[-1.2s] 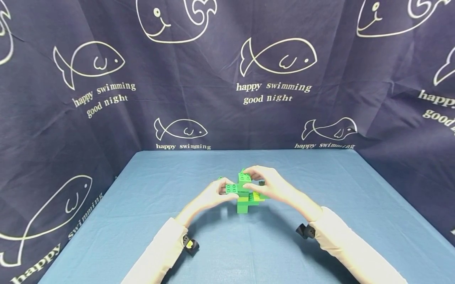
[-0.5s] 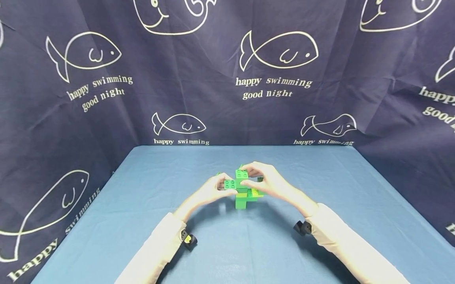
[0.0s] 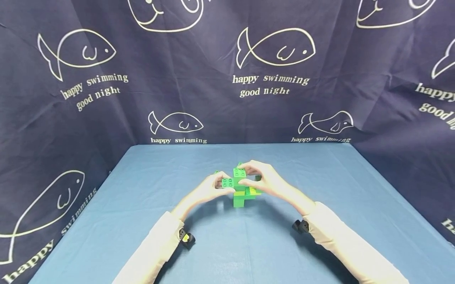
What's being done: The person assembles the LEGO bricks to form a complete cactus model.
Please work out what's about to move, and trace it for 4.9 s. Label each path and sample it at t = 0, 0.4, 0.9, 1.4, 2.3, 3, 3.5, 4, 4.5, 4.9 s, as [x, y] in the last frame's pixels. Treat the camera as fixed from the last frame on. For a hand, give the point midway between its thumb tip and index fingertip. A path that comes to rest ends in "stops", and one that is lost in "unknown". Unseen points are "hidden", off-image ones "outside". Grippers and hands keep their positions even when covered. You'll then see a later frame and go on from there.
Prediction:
right hand: [243, 177] [243, 179] [243, 179] [243, 179] [251, 175] [253, 169] [254, 164] [254, 162] [251, 166] [249, 166]

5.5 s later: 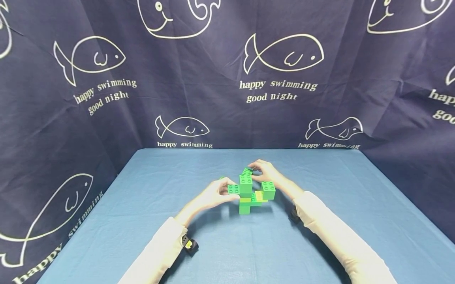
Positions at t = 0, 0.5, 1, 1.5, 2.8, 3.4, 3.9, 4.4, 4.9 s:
green square LEGO brick: [249, 172] [248, 173] [250, 174] [252, 174] [254, 173] [258, 171] [261, 168] stops
right hand: [255, 172] [255, 175] [255, 176] [255, 177] [259, 175] [263, 171] [265, 167] stops

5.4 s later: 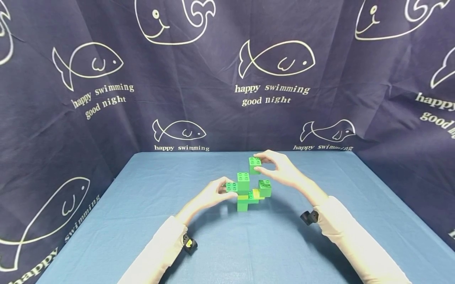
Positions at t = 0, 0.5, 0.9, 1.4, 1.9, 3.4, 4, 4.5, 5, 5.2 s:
green square LEGO brick: [255, 165] [254, 163] [250, 165] [246, 167] stops
right hand: [259, 164] [258, 162] [254, 165] [250, 167] [248, 168] stops

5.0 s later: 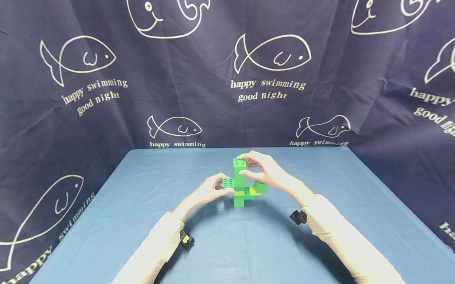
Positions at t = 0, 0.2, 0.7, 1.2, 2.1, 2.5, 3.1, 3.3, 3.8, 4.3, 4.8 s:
left hand: [237, 187] [237, 187] [237, 185] [231, 177] [222, 171] [222, 174] [221, 179] [221, 179] [219, 180] stops

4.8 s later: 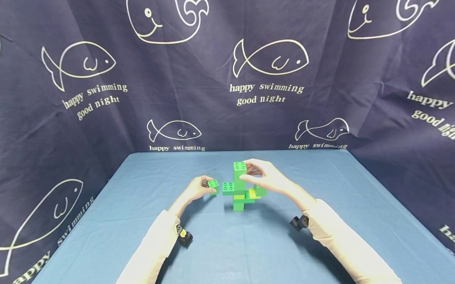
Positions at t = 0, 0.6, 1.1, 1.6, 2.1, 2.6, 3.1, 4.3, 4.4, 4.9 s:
green square LEGO brick: [213, 186] [212, 183] [211, 182] [213, 179] [213, 175] [215, 174] [220, 177] [222, 180] stops
left hand: [219, 186] [217, 182] [215, 180] [217, 177] [218, 173] [219, 171] [224, 175] [225, 179] stops

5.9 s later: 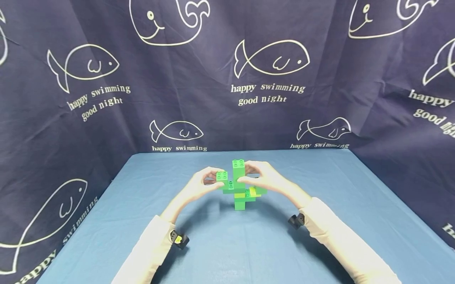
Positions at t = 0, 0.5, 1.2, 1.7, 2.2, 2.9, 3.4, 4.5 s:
green square LEGO brick: [238, 167] [238, 163] [238, 161] [238, 160] [238, 158] [238, 157] [237, 158] [236, 167]
right hand: [243, 177] [251, 177] [258, 181] stops

